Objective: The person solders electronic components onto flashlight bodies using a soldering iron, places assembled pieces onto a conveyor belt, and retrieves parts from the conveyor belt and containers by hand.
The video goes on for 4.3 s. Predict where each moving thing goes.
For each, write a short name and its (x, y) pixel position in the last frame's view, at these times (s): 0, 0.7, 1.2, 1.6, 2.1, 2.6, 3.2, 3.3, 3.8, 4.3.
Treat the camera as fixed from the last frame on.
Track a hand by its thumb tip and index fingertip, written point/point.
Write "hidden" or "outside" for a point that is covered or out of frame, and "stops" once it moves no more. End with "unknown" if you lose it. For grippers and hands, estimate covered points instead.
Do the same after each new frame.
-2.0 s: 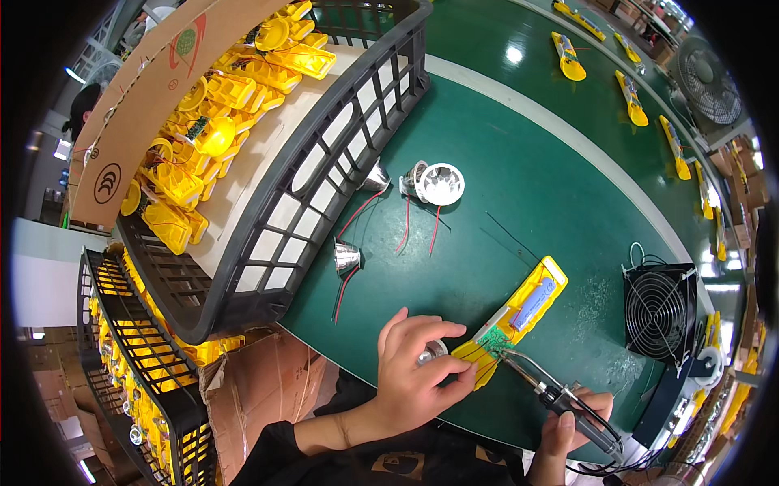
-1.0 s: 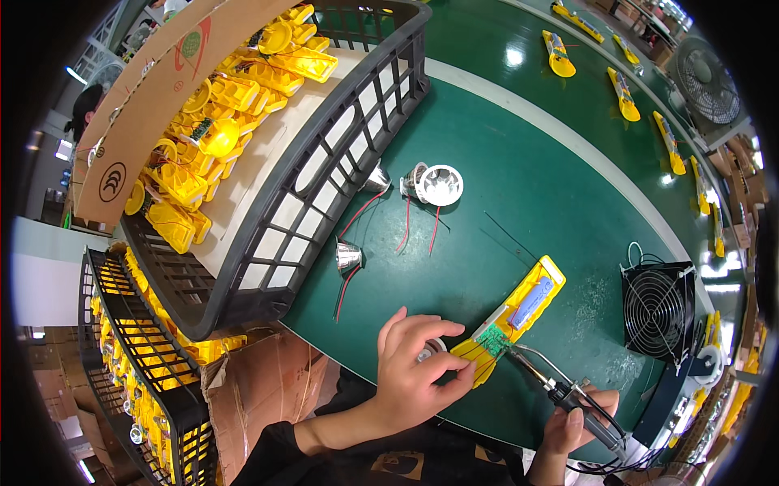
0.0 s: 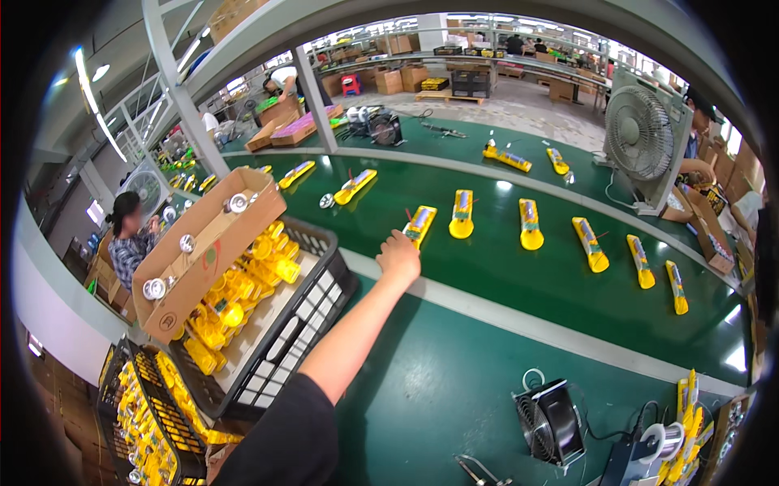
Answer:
soldering iron: (480, 475) (495, 475) outside outside outside outside outside outside outside outside
yellow flashlight body: (417, 228) (409, 202) stops
yellow flashlight body: (461, 213) (460, 226) (409, 440) stops
silver reflector with wires: (340, 354) (340, 354) (340, 354) (342, 358) (343, 374) hidden hidden hidden hidden hidden
left hand: (416, 252)/(398, 239) (452, 236)/(449, 239) (380, 457)/(370, 458) (340, 384)/(341, 378) (333, 378)/(330, 375) (373, 459)/(372, 455) (379, 470)/(379, 465) stops

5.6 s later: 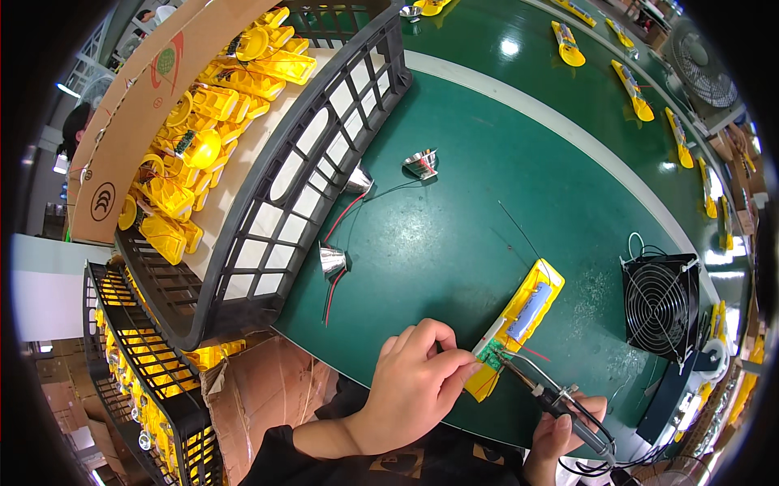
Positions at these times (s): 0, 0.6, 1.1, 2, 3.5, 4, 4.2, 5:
soldering iron: (555, 402) (555, 404) (555, 404) (552, 402) (559, 404) (573, 417) (577, 420) (559, 410)
left hand: (469, 368)/(467, 361) (469, 368)/(466, 362) (472, 369)/(470, 361) (474, 369)/(471, 360) (465, 372)/(465, 363) (445, 401)/(456, 395) (449, 390)/(450, 386) (465, 380)/(464, 378)
right hand: (564, 417)/(575, 404) (560, 418)/(571, 405) (559, 418)/(571, 404) (562, 417)/(571, 406) (572, 417)/(576, 405) (588, 427)/(587, 422) (590, 429)/(592, 424) (570, 424)/(580, 413)

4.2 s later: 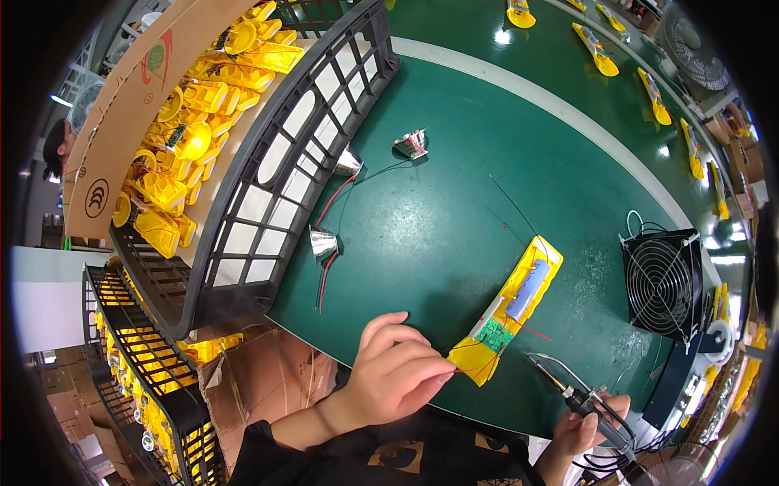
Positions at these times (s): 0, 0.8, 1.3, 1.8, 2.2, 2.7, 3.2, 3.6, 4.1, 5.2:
soldering iron: (582, 405) (563, 394) (562, 390) (564, 392) (565, 392) (607, 387) (584, 326) hidden hidden hidden
yellow flashlight body: (508, 310) (508, 310) (508, 310) (508, 310) (508, 310) (539, 284) outside outside stops
yellow flashlight body: (519, 11) (519, 11) (519, 11) (519, 11) (519, 11) (519, 11) (519, 11) outside outside (516, 245)
silver reflector with wires: (418, 359) (419, 357) (422, 357) (422, 355) (420, 353) (438, 167) (440, 5) outside stops
left hand: (448, 375)/(449, 371) (464, 364)/(462, 362) (463, 363)/(460, 361) (461, 361)/(459, 361) (461, 359)/(457, 362) (506, 327)/(477, 302) (442, 23)/(427, 20) outside (528, 19)/(510, 1) (528, 195)/(507, 189)
right hand: (596, 413)/(598, 408) (575, 408)/(584, 397) (572, 405)/(582, 393) (579, 406)/(585, 394) (582, 408)/(586, 395) (620, 400)/(612, 389) (620, 378)/(615, 374) (603, 374)/(605, 374) (606, 367)/(606, 369) (610, 383)/(604, 383)

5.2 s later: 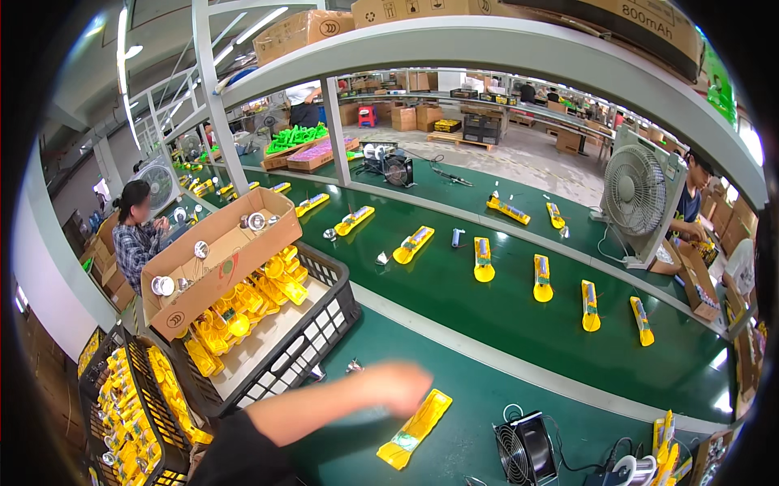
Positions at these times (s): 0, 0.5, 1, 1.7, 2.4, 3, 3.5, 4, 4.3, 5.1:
blue battery with wires: (456, 238) hidden hidden (430, 391) (433, 388) (428, 382) (397, 395) (437, 416) stops
left hand: (417, 402)/(407, 398) (463, 238)/(461, 228) (444, 259)/(442, 254) (450, 396)/(443, 395) (449, 391)/(439, 390) (445, 393)/(432, 382) (404, 399)/(386, 369) (436, 431)/(425, 419) (436, 428)/(426, 419) (383, 423)/(382, 421)

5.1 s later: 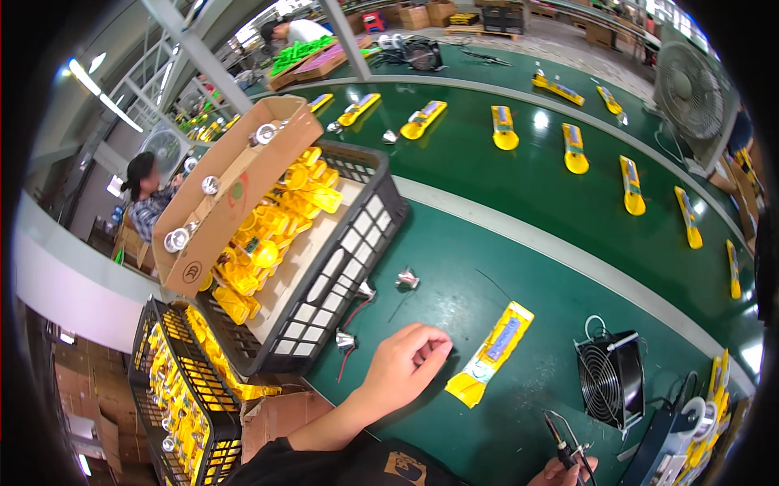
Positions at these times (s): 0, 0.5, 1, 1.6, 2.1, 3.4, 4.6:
soldering iron: (567, 454) (566, 450) (566, 454) (580, 446) (574, 438) (575, 442) (569, 437)
silver reflector with wires: (407, 279) (407, 279) (406, 334) hidden hidden hidden (444, 382)
left hand: (446, 349)/(444, 345) (407, 308)/(395, 302) (397, 345)/(395, 339) (473, 395)/(471, 388) (484, 410)/(483, 404) (487, 384)/(495, 368) (461, 394)/(466, 369)
right hand: (579, 462)/(576, 463) (569, 453)/(569, 453) (577, 462)/(576, 459) (589, 459)/(594, 454) (584, 442)/(586, 439) (584, 450)/(588, 450) (578, 443)/(583, 442)

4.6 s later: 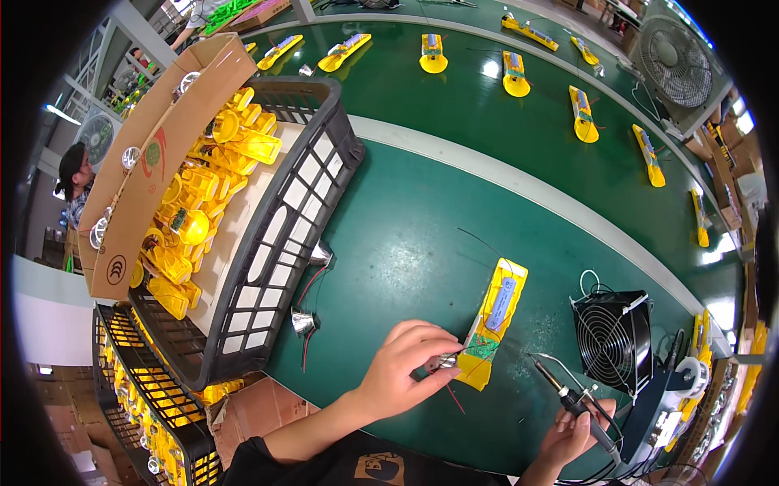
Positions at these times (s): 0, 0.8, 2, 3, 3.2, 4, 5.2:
soldering iron: (577, 405) (572, 408) (536, 400) (553, 408) (566, 415) (574, 416) (546, 404)
silver reflector with wires: (436, 363) hidden hidden hidden hidden (419, 370) hidden
left hand: (454, 372)/(459, 343) (460, 368)/(454, 369) (460, 370)/(454, 373) (461, 367)/(455, 370) (460, 373)/(454, 368) (430, 406)/(430, 406) (465, 371)/(460, 371)
right hand: (588, 411)/(590, 408) (583, 419)/(588, 416) (542, 410)/(561, 405) (563, 417)/(565, 415) (574, 425)/(574, 424) (583, 428)/(593, 420) (556, 409)/(568, 405)

